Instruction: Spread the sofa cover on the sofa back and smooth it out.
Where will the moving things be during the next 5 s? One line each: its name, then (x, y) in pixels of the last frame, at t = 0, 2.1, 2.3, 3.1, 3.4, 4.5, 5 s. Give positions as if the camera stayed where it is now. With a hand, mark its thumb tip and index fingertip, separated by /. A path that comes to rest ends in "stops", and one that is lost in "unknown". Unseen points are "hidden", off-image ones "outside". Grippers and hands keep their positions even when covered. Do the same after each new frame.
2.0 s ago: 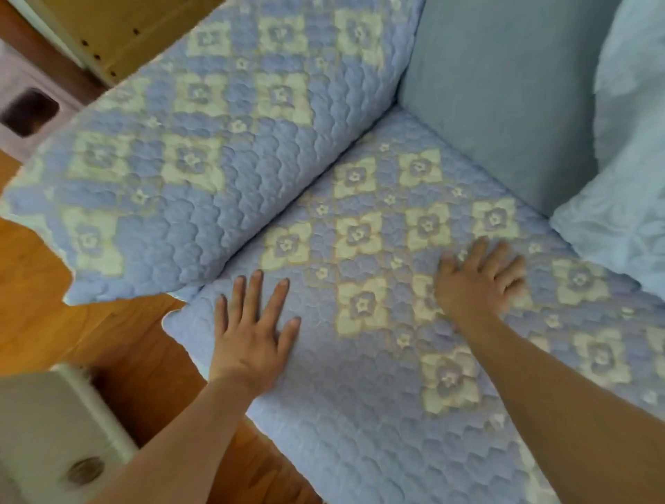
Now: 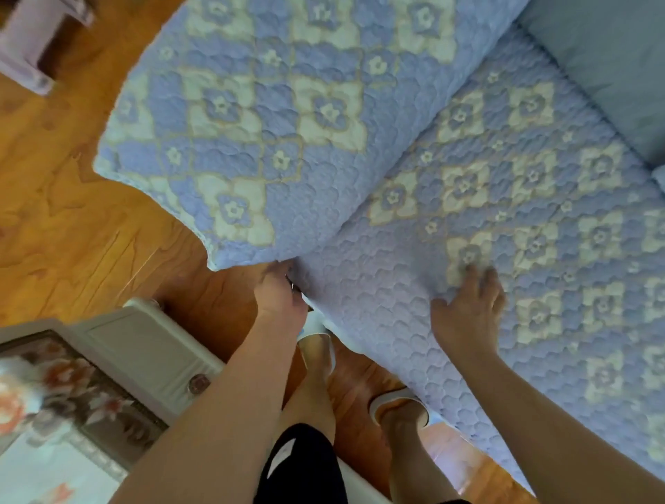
white floral lace sofa cover: (660, 179) (660, 179) (660, 179) outside outside outside outside
left hand: (298, 260)/(298, 256) (375, 257)/(358, 259) (556, 178)/(546, 182) outside (531, 5)/(540, 3) outside outside
right hand: (438, 296)/(470, 264) (485, 224)/(489, 197) outside outside outside outside (571, 61)/(576, 48)

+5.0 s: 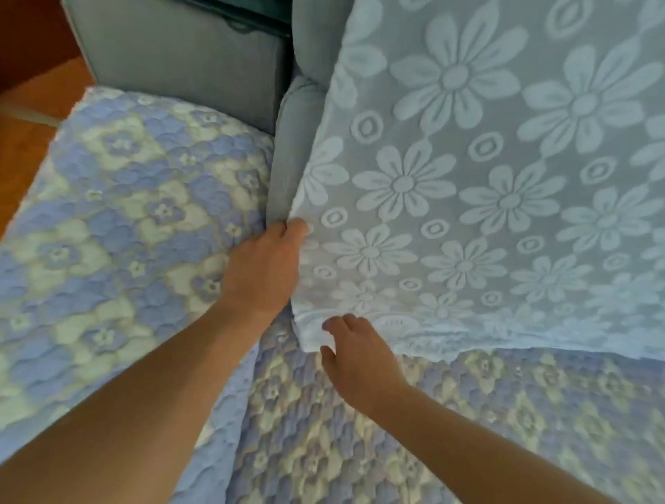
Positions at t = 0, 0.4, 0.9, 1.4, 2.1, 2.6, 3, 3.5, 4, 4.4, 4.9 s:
white floral lace sofa cover: (483, 187) (460, 220) (453, 227) (445, 226) (419, 222) (471, 224) (491, 236) (538, 268) (567, 267) (649, 273) outside
left hand: (285, 246)/(295, 235) (284, 239)/(292, 238) (292, 267)/(300, 260) (335, 317)/(323, 287) (355, 297)/(333, 274) (357, 335)/(334, 304) (505, 358)/(491, 320) (523, 324)/(502, 295) (525, 333)/(496, 331) (560, 352)/(533, 324) (624, 346)/(607, 335)
right hand: (326, 342)/(325, 320) (331, 315)/(322, 330) (267, 315)/(281, 280) (395, 339)/(406, 313) (373, 310)/(373, 299) (514, 361)/(530, 343) (517, 336)/(521, 328) (588, 370)/(591, 346) (569, 334)/(568, 315) (633, 416)/(630, 385) outside

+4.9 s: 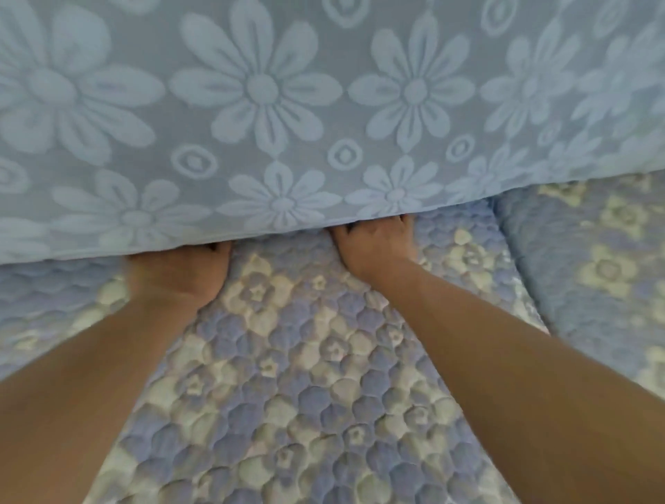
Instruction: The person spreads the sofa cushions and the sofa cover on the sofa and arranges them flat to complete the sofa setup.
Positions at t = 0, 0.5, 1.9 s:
white floral lace sofa cover: (322, 114) (325, 114) outside
left hand: (210, 236)/(198, 227) (293, 222)/(260, 208) unknown
right hand: (336, 216)/(349, 186) (406, 204)/(426, 168) outside

